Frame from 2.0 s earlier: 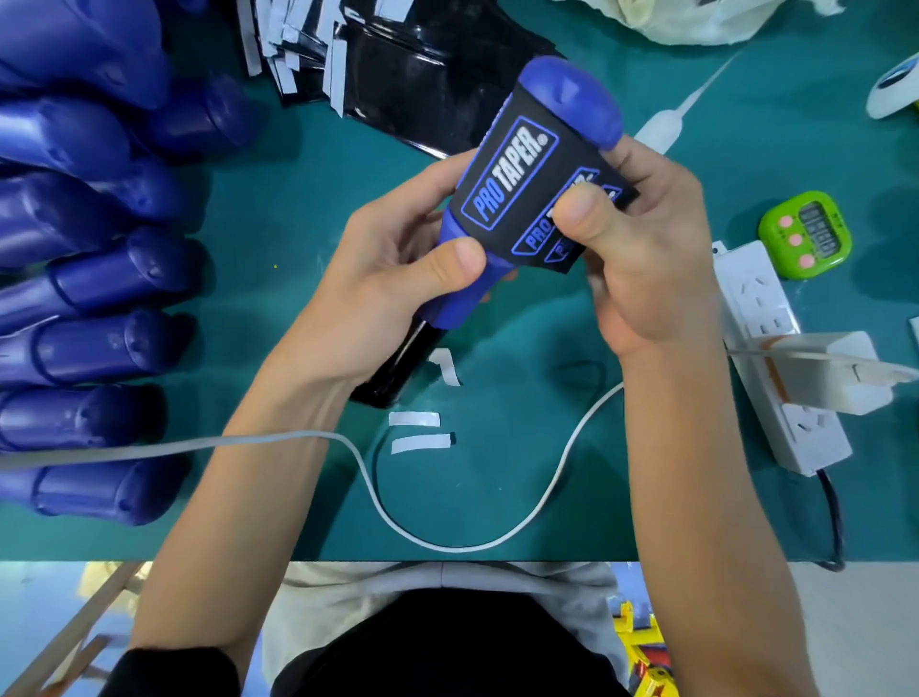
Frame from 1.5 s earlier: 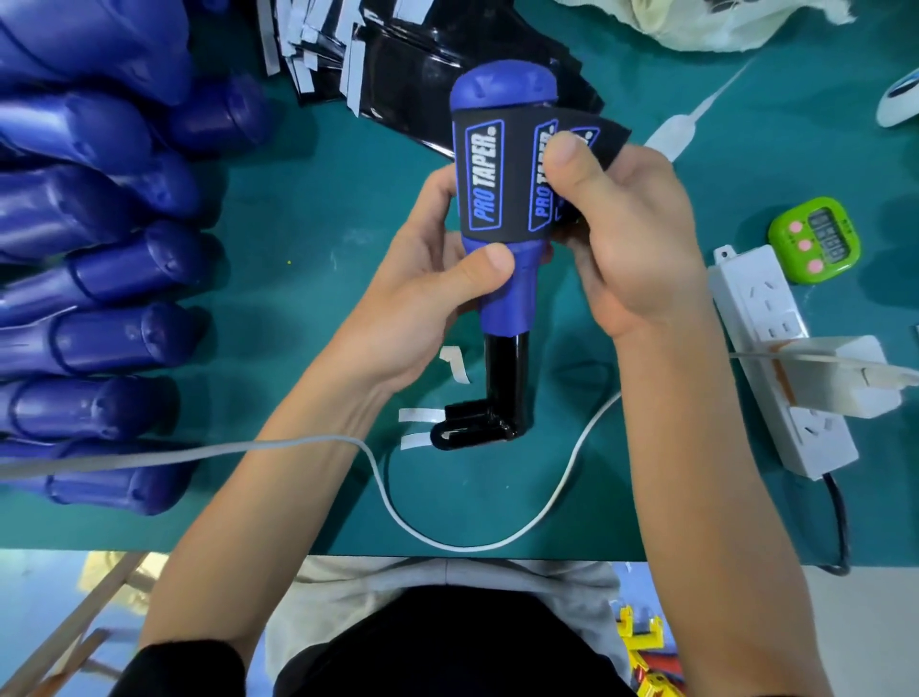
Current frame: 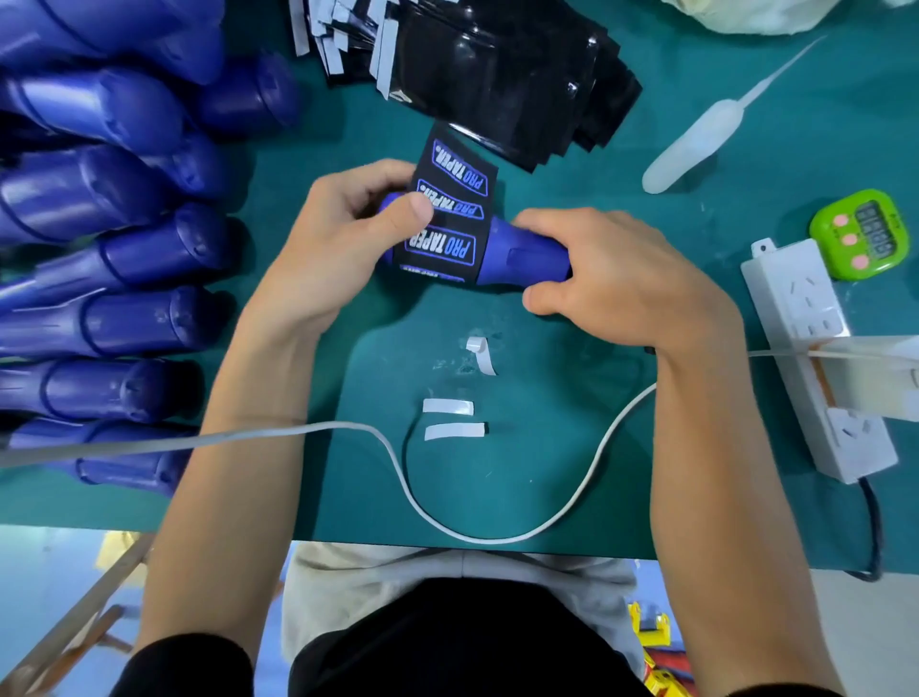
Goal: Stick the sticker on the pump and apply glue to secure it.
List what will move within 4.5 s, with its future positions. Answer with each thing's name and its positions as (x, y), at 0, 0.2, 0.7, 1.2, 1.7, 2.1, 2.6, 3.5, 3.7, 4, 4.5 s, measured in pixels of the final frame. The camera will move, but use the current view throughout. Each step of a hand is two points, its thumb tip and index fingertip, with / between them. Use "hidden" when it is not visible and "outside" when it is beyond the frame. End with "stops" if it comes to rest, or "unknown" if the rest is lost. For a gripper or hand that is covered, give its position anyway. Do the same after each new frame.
blue and black pump: (528, 259) (525, 266) (524, 268) (527, 269) (531, 256) (521, 221) (531, 211) (548, 229) (556, 235) (555, 241) (560, 244)
black ProTaper sticker: (448, 213) (431, 199) (450, 209) (453, 202) (453, 194) (423, 171) (426, 178) (474, 223) (481, 227) (483, 234) (483, 238)
left hand: (433, 210)/(443, 197) (417, 201)/(424, 188) (442, 195)/(439, 183) (435, 189)/(435, 178) (423, 179)/(435, 181) (394, 176)/(403, 181) (393, 186)/(396, 179) (439, 254)/(436, 229) (451, 248)/(441, 233) (443, 238)/(440, 233) (447, 246)/(439, 227)
right hand: (533, 301)/(533, 271) (529, 305)/(524, 273) (527, 309)/(503, 267) (536, 312)/(516, 280) (546, 280)/(511, 227) (563, 235)/(519, 165) (539, 211)/(543, 167) (573, 248)/(564, 203) (581, 253)/(569, 211) (567, 267)/(567, 225) (520, 242)/(568, 231)

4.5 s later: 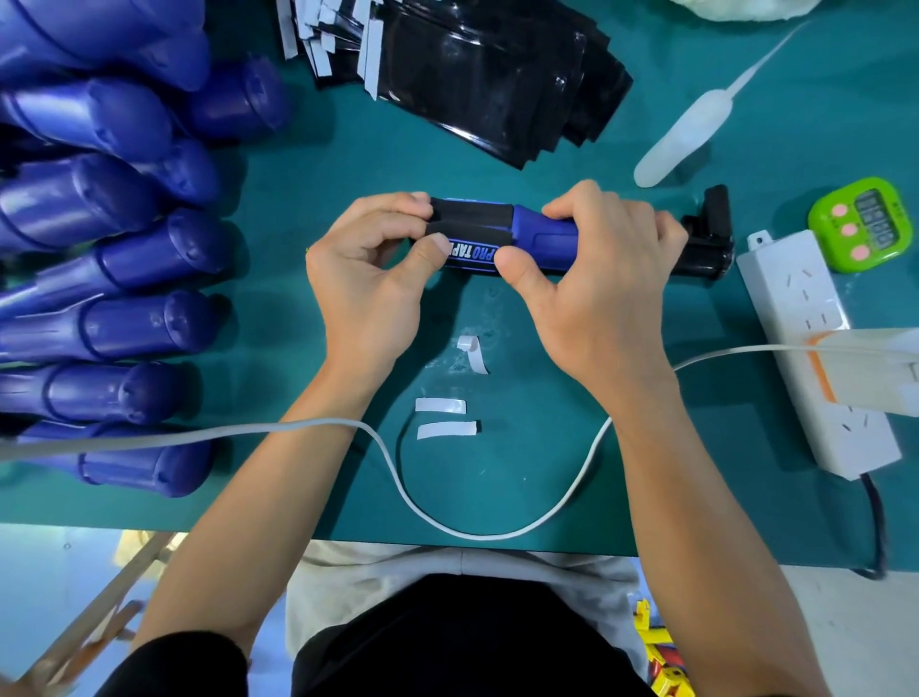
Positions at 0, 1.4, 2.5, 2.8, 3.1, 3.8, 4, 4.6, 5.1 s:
blue and black pump: (549, 240) (549, 244) (538, 258) stops
black ProTaper sticker: (471, 236) (476, 240) (473, 248) (474, 249) (475, 257) (475, 257) (477, 255) (474, 256) (468, 260)
left hand: (436, 244)/(427, 226) (447, 242)/(434, 235) (438, 249)/(432, 245) (436, 254)/(426, 246) (426, 232)/(416, 223) (452, 268)/(436, 240) (452, 259)/(440, 257) (441, 265)/(434, 240) (464, 293)/(475, 220)
right hand: (508, 239)/(557, 227) (511, 257)/(544, 221) (514, 242)/(518, 252) (515, 244)/(520, 252) (521, 250)/(524, 259) (524, 251)/(525, 261) (523, 251)/(525, 257) (518, 253)/(524, 263) (516, 251)/(523, 254)

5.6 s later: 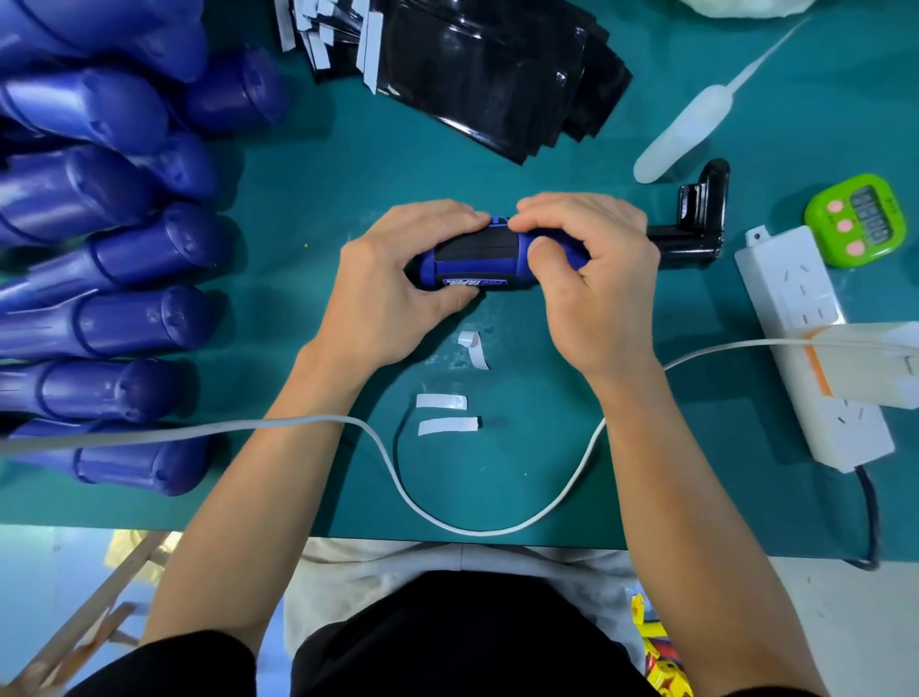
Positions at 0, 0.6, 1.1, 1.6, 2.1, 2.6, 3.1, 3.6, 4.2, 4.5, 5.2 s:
blue and black pump: (563, 249) (560, 253) (556, 257) (564, 254) (560, 247) (556, 243) (560, 243) (559, 241) (558, 241) (534, 244) (484, 252)
translucent glue bottle: (685, 132) (685, 132) (685, 132) (685, 132) (683, 129) (648, 185) (631, 185) (693, 166) (669, 171) (668, 164) (588, 204)
right hand: (553, 246)/(523, 232) (537, 277)/(518, 260) (505, 263)/(521, 271) (524, 280)/(543, 266) (649, 172)/(714, 85) (597, 179)/(654, 147) (610, 177)/(620, 154) (707, 151)/(656, 166) (649, 191)/(632, 198) (580, 188)/(574, 203) (514, 200)/(508, 246)

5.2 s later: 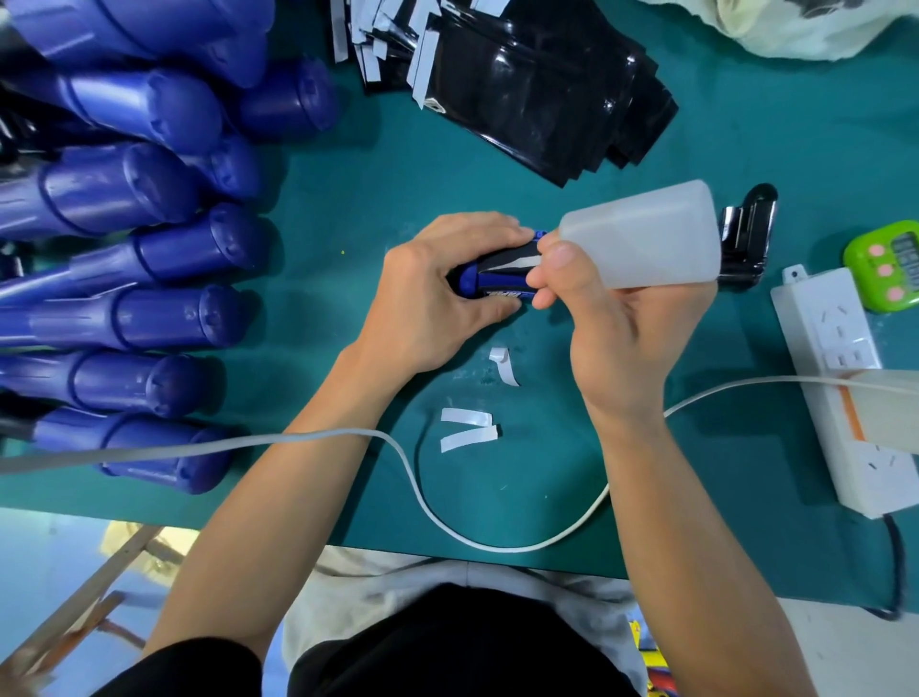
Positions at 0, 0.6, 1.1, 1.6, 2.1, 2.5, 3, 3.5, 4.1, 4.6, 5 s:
blue and black pump: (520, 273) (513, 273) (512, 273) (513, 273) (517, 273) (518, 271) (526, 270) (532, 271) (541, 269) (548, 268) (562, 266)
translucent glue bottle: (639, 237) (633, 241) (631, 243) (631, 246) (634, 249) (635, 251) (646, 253) (655, 255) (664, 256) (670, 258) (686, 255)
right hand: (564, 228)/(551, 272) (562, 229)/(546, 266) (558, 229)/(545, 270) (561, 231)/(544, 274) (561, 232)/(547, 274) (561, 238)/(549, 277) (571, 239)/(560, 274) (579, 242)/(566, 275) (584, 247)/(576, 277) (589, 249)/(586, 270) (608, 243)/(595, 273)

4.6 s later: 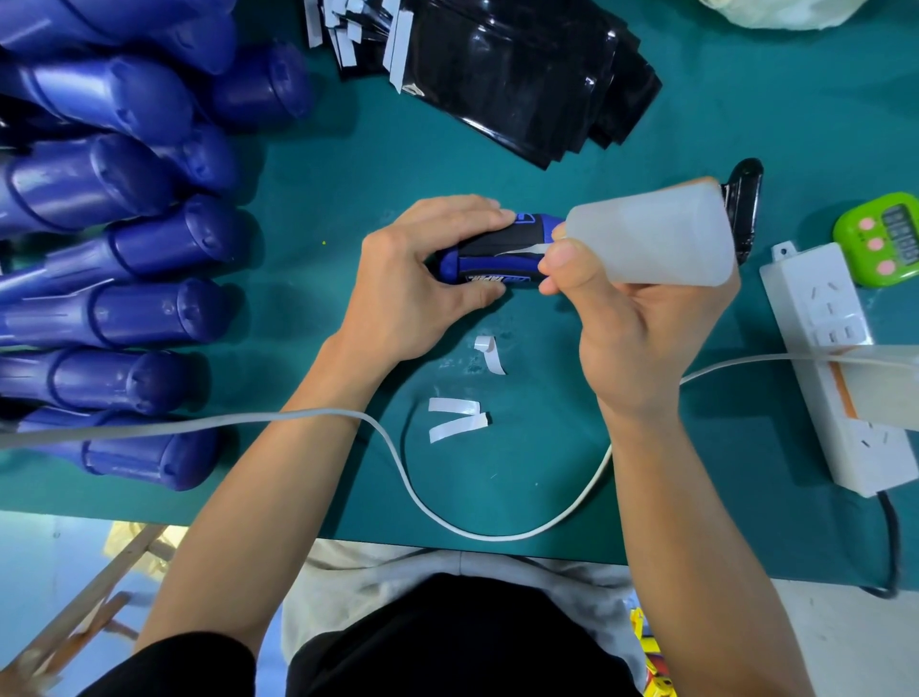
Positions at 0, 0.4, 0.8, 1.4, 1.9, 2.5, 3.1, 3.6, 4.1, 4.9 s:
blue and black pump: (531, 253) (546, 250) (552, 248) (563, 247) (550, 249) (543, 247) (551, 248) (562, 247) (571, 248) hidden
translucent glue bottle: (650, 236) (666, 232) (678, 236) (698, 231) (672, 247) (652, 247) (668, 244) (689, 240) (726, 238) hidden
right hand: (568, 230)/(567, 252) (586, 223)/(577, 254) (592, 225)/(590, 249) (610, 221)/(610, 245) (583, 237)/(583, 258) (567, 241)/(567, 255) (584, 235)/(587, 250) (604, 232)/(618, 244) (621, 233)/(622, 248) unknown

